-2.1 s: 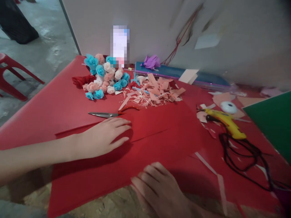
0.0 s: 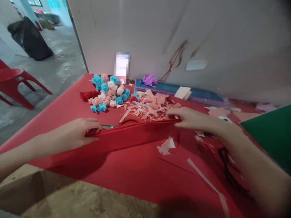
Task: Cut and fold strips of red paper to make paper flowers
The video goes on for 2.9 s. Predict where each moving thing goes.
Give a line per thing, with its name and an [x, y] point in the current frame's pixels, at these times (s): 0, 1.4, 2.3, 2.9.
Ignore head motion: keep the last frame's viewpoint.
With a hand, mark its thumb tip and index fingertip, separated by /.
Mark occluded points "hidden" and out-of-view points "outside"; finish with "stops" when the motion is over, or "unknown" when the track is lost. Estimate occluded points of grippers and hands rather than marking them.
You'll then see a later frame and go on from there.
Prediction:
red paper sheet: [123, 136] [130, 144] [130, 142] [135, 148]
right hand: [177, 122]/[174, 121] [189, 135]/[189, 136] [184, 117]/[186, 111] [168, 127]/[169, 124]

